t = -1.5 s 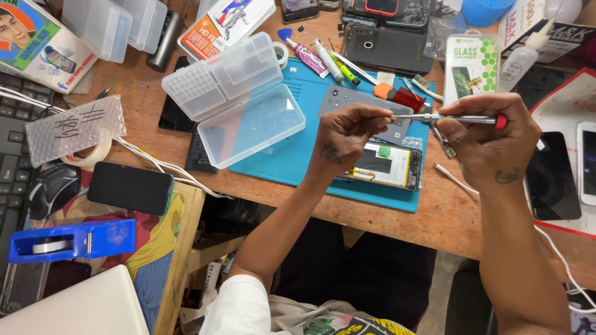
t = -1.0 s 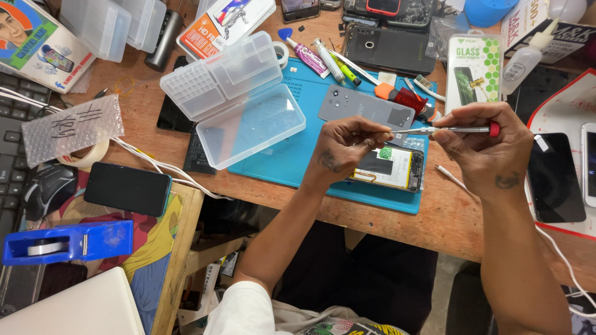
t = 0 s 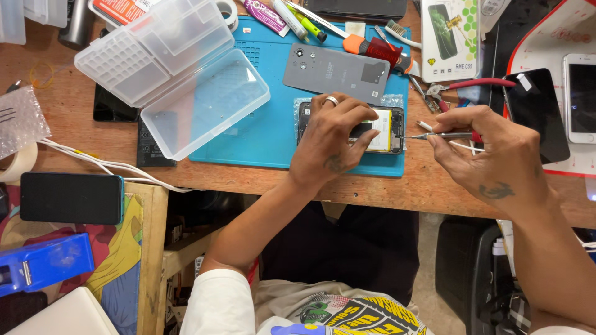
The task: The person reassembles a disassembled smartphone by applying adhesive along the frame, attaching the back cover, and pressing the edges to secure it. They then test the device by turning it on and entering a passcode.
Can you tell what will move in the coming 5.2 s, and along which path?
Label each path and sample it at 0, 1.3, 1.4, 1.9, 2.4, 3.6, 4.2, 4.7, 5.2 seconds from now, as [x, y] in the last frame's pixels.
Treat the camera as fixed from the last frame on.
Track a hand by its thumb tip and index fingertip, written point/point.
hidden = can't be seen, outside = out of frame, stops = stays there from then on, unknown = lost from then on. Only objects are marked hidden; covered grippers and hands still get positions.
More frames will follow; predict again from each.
red-capped precision screwdriver: [447, 136] [427, 126] [423, 122] [420, 128] [414, 128] [239, 108] [283, 89] [406, 82] [424, 85]
clear hinged plastic organizer box: [175, 73] [175, 73] [175, 73] [175, 73] [175, 73] [198, 79] [193, 76] [184, 73] [184, 73]
left hand: [377, 133]/[375, 119] [374, 132]/[372, 128] [372, 131]/[371, 128] [371, 130]/[370, 129] [275, 105]/[269, 89] [219, 142]/[222, 138] [230, 148]/[215, 129] [353, 120]/[345, 77] [364, 109]/[364, 90]
right hand: [431, 136]/[444, 119] [402, 122]/[419, 96] [419, 122]/[429, 98] [407, 115]/[417, 106] [402, 131]/[416, 108] [235, 117]/[233, 98] [278, 92]/[285, 75] [400, 78]/[422, 60] [421, 81]/[441, 64]

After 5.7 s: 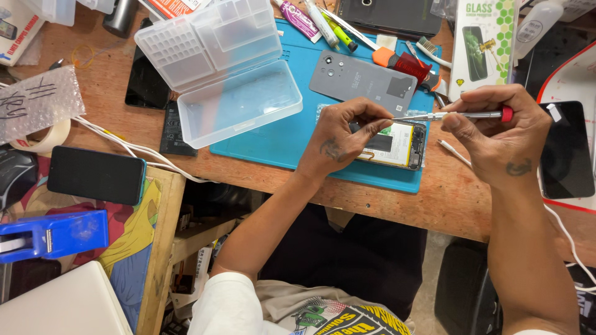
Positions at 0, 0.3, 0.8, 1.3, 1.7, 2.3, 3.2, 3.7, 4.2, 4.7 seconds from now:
red-capped precision screwdriver: [453, 115] [446, 115] [488, 124] [470, 141] [465, 142] [459, 140] [449, 136] [446, 136] [451, 133] [437, 125]
left hand: [391, 126]/[392, 119] [389, 123]/[389, 116] [379, 120]/[379, 115] [368, 114]/[360, 119] [372, 118]/[367, 119] [374, 122]/[369, 122] [363, 113]/[354, 126] [377, 127]/[372, 125] stops
right hand: [446, 114]/[467, 102] [446, 118]/[461, 104] [477, 122]/[504, 104] [456, 139]/[472, 118] [450, 144]/[465, 119] [447, 142]/[458, 119] [441, 126]/[449, 117] [432, 121]/[443, 116] [435, 133]/[454, 121] [430, 121]/[457, 117]

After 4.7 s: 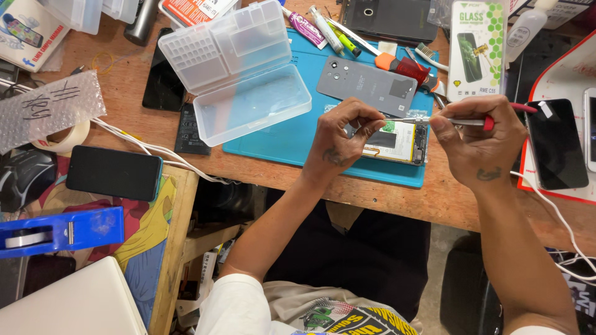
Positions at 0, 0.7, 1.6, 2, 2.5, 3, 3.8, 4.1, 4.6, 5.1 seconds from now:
red-capped precision screwdriver: [441, 121] [439, 120] [469, 154] [459, 156] [450, 158] [449, 156] [451, 158] [452, 160] [452, 131] [419, 124]
clear hinged plastic organizer box: [237, 76] [237, 76] [237, 76] [237, 76] [237, 76] [237, 76] [237, 76] [237, 76] [242, 79] [260, 107]
left hand: [385, 125]/[382, 120] [384, 125]/[382, 122] [392, 134]/[389, 129] [391, 136]/[389, 136] [390, 136]/[388, 135] [390, 137]/[388, 136] [389, 137]/[388, 135] [390, 139]/[388, 138] [207, 68]/[197, 57] [202, 112]/[190, 107]
right hand: [434, 117]/[458, 114] [434, 120]/[456, 115] [458, 151]/[475, 122] [449, 157]/[462, 131] [436, 157]/[446, 134] [443, 150]/[442, 127] [436, 148]/[445, 142] [435, 157]/[440, 144] [446, 141]/[459, 123] [416, 129]/[425, 113]

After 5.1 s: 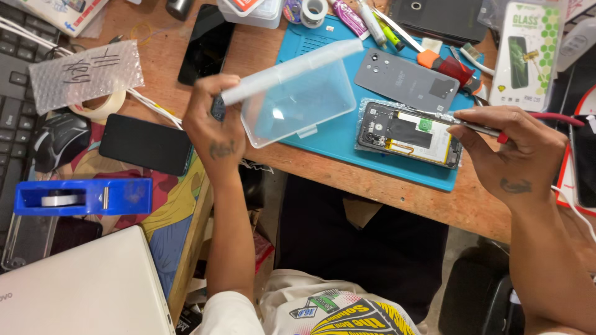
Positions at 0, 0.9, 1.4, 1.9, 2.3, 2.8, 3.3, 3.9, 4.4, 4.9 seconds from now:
red-capped precision screwdriver: [458, 122] [449, 134] [466, 135] [465, 130] [456, 128] [338, 110] [316, 111] [316, 81] [295, 49] [295, 49]
clear hinged plastic organizer box: [296, 93] [290, 94] [294, 87] [219, 48] [191, 59] [186, 66] [182, 70] [182, 70] [169, 57] [98, 36]
left hand: [243, 91]/[232, 85] [315, 139]/[289, 115] [313, 116]/[291, 96] [234, 83]/[207, 46] [214, 86]/[188, 56] [218, 61]/[186, 29] [295, 93]/[293, 84] [296, 97]/[297, 90] [228, 57]/[169, 4] [153, 59]/[95, 9]
right hand: [453, 128]/[466, 111] [443, 137]/[452, 122] [462, 139]/[477, 126] [463, 137]/[478, 124] [453, 128]/[462, 119] [332, 116]/[335, 112] [328, 114]/[327, 103] [488, 55]/[490, 50] [443, 68]/[445, 63] [448, 63]/[450, 58]

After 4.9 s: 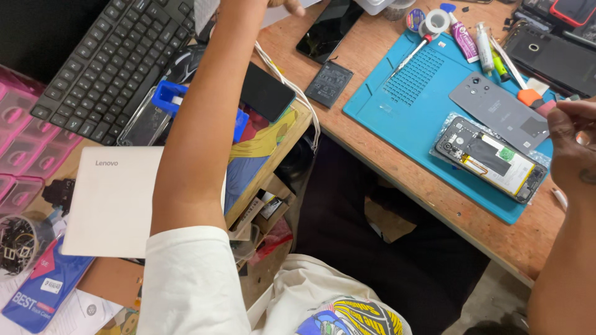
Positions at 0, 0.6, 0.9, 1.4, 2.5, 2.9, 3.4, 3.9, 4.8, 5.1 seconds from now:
clear hinged plastic organizer box: [265, 9] [306, 52] stops
green and white screen protector package: outside outside outside outside [595, 73] outside outside stops
white glue tube: hidden hidden hidden hidden hidden hidden outside outside [585, 128] [581, 133]
small white glue cap: hidden hidden hidden hidden hidden hidden hidden [589, 120] [551, 113] [538, 90]
left hand: [291, 39]/outside [303, 56]/[313, 29] [345, 79]/[359, 38] [454, 75]/[451, 79] [431, 80]/[434, 84] [435, 80]/[437, 86] [441, 81]/[443, 84] [588, 118]/outside [567, 101]/[536, 118] [548, 79]/[505, 110]
right hand: [552, 118]/[556, 115] [550, 115]/[558, 113] [549, 120]/[554, 118] outside [581, 117]/outside outside outside [570, 146]/outside [566, 141]/[592, 123] [561, 144]/[594, 129]

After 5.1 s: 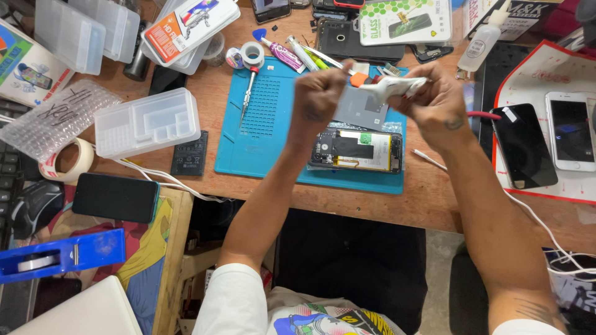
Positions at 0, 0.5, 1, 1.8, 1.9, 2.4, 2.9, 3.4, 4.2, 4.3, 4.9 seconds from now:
opened smartphone with exposed battery: [355, 150] [355, 150] [355, 150] [355, 150] [355, 150] [363, 148] [362, 150] [364, 154] [344, 119] [338, 127] [340, 135]
white glue tube: [399, 87] [386, 99] [411, 81] [426, 76] [431, 74] [459, 109] [449, 105] [474, 134] [454, 134] [441, 130] [393, 93]
small white glue cap: [346, 73] hidden hidden hidden [273, 115] stops
left hand: [346, 62]/[337, 97] [357, 97]/[347, 108] [283, 106]/[276, 111] [298, 115]/[289, 107] [323, 122]/[320, 116] [368, 158]/[359, 126] [367, 163]/[353, 131] [366, 163]/[360, 139] [350, 109]/[342, 94] [342, 116]/[338, 104] [340, 124]/[339, 111]
right hand: [392, 103]/[404, 80] [382, 115]/[386, 91] [403, 96]/[414, 73] [418, 90]/[433, 66] [424, 87]/[438, 65] [452, 121]/[468, 101] [445, 119]/[457, 97] [473, 146]/[486, 127] [457, 145]/[465, 124] [445, 138]/[451, 120] [388, 104]/[395, 84]

